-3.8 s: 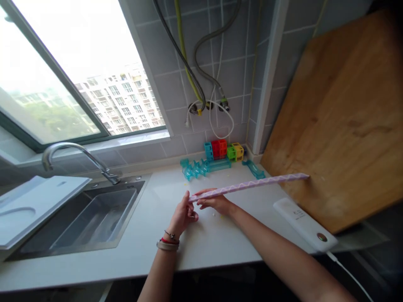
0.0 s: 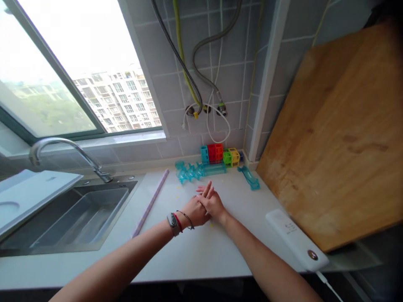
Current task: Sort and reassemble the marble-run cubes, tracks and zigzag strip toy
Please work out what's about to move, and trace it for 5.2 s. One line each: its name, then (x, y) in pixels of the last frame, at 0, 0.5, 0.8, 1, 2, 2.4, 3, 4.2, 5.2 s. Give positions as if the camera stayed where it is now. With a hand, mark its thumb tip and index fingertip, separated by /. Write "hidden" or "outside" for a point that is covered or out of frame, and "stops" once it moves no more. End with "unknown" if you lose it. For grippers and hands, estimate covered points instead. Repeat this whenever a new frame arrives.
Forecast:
translucent teal curved track: (249, 177) (249, 177) (249, 177) (249, 177) (249, 177) (249, 177) (251, 178) (215, 197) (215, 196)
left hand: (209, 213)/(216, 189) (206, 197)/(210, 186) (197, 191)/(197, 179) (195, 193)/(193, 178) (196, 191)/(201, 187) (198, 190)/(203, 189) (198, 191)/(203, 189) (199, 185)/(204, 190) (207, 204)/(208, 186)
right hand: (198, 194)/(198, 191) (200, 186)/(199, 192) (191, 179)/(194, 191) (187, 181)/(194, 191) (205, 168)/(210, 172) (237, 166)/(242, 165) (242, 175)/(249, 174) (213, 203)/(211, 192) (215, 201)/(212, 191)

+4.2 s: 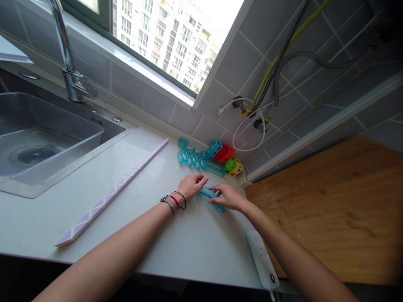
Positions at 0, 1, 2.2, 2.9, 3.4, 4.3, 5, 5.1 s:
translucent teal curved track: (211, 196) (211, 195) (211, 195) (222, 198) (217, 199) (215, 203) stops
left hand: (208, 179)/(206, 184) (203, 200)/(209, 182) (204, 201)/(210, 183) (212, 183)/(212, 179) (211, 181)/(212, 179) (213, 184)/(211, 183) stops
right hand: (210, 202)/(209, 189) (212, 200)/(210, 190) (209, 199)/(208, 188) (223, 189)/(214, 195) (219, 191)/(210, 195) (224, 197)/(211, 199) stops

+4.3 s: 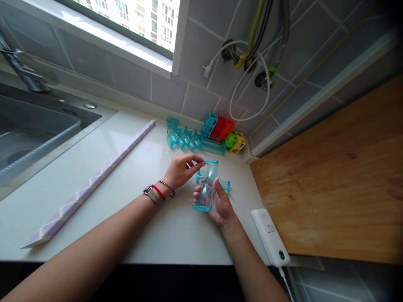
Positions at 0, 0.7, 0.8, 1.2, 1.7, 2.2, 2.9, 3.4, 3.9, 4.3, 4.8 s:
translucent teal curved track: (207, 185) (205, 185) (205, 185) (211, 183) (213, 183) (211, 182) (207, 186) (208, 186) (215, 179) (217, 180) (221, 177)
translucent teal straight track: (219, 184) (219, 184) (219, 184) (219, 184) (219, 184) (219, 184) (223, 181) (215, 170) (202, 172) (199, 171) (194, 161)
left hand: (204, 164)/(203, 163) (204, 164)/(203, 166) (204, 165)/(203, 166) (207, 167)/(205, 169) (201, 152)/(198, 157) (186, 154)/(198, 171) (203, 179)/(210, 171) (200, 176)/(200, 172) (200, 175)/(199, 171) (196, 172)/(198, 169) (181, 165)/(192, 162)
right hand: (217, 178)/(203, 181) (214, 179)/(202, 181) (214, 179)/(202, 182) (220, 175)/(207, 179) (223, 175)/(210, 177) (222, 175)/(208, 175) (218, 179)/(207, 181) (217, 177)/(206, 182) (225, 172)/(215, 175) (219, 171)/(219, 175) (219, 171)/(220, 175)

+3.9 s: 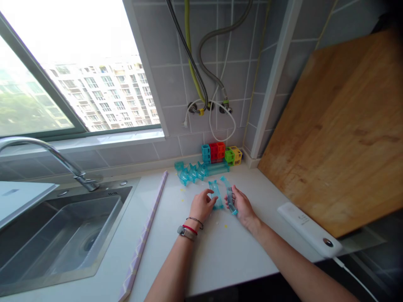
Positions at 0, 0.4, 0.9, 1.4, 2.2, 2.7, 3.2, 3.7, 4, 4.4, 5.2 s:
translucent teal curved track: (229, 195) (232, 195) (234, 191) (228, 212) (220, 219) stops
translucent teal straight track: (216, 195) (214, 194) (208, 188) stops
left hand: (216, 197)/(215, 195) (212, 196)/(213, 193) (199, 196)/(206, 190) (196, 192)/(203, 189) (193, 189)/(199, 185) stops
right hand: (232, 186)/(228, 192) (230, 187)/(232, 190) (230, 187)/(234, 189) (227, 210)/(226, 211) (227, 167)/(226, 167) (231, 154)/(229, 153) (207, 155)/(203, 149) (210, 152)/(204, 148) (212, 151)/(204, 150) (209, 152)/(204, 150) (202, 150)/(200, 149)

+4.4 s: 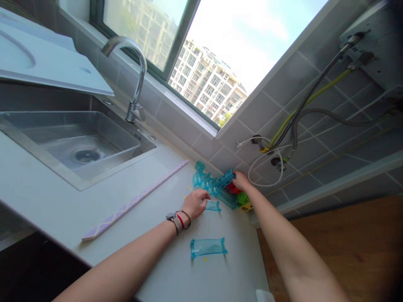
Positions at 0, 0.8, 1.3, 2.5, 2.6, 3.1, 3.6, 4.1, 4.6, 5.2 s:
blue cube: (222, 183) (224, 179) (230, 181) (211, 194) (212, 194) (215, 220) stops
blue cube: (227, 179) (227, 174) (243, 187) (227, 218) (230, 219) (236, 219) (217, 216) (214, 203) (206, 190) (191, 184)
blue cube: (232, 174) (231, 169) (257, 192) (245, 232) (247, 234) (249, 234) (239, 228) (244, 230) (233, 222) (233, 225)
left hand: (205, 199)/(210, 201) (204, 199)/(210, 201) (219, 200)/(214, 181) (223, 200)/(217, 190) (225, 204)/(220, 192) (221, 228)/(224, 220) (230, 230)/(232, 220) (227, 207)/(224, 201) (220, 198)/(213, 186) (197, 191)/(199, 183)
right hand: (234, 179)/(230, 173) (233, 173)/(230, 170) (257, 195)/(259, 194) (248, 235)/(242, 233) (250, 236)/(245, 235) (249, 238)/(246, 235) (242, 233)/(237, 231) (252, 236)/(245, 234) (231, 225)/(229, 222) (231, 224)/(232, 219)

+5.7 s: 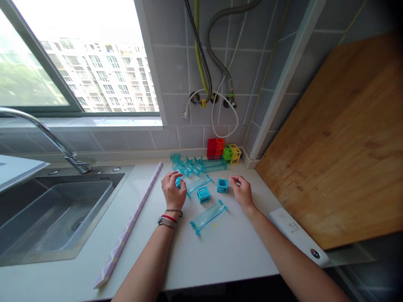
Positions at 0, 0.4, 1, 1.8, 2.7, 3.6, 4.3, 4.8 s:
red and orange cube stack: (216, 148) (216, 148) (216, 148) (216, 148) (216, 148) hidden (205, 145) (192, 146)
left hand: (181, 181)/(183, 176) (198, 191)/(204, 191) (198, 189)/(204, 187) (193, 186)/(196, 185) (217, 153)/(218, 153) unknown
right hand: (231, 178)/(229, 179) (230, 180)/(229, 182) (233, 182)/(231, 183) (230, 183)/(228, 186) (230, 181)/(228, 194) (226, 183)/(223, 193) stops

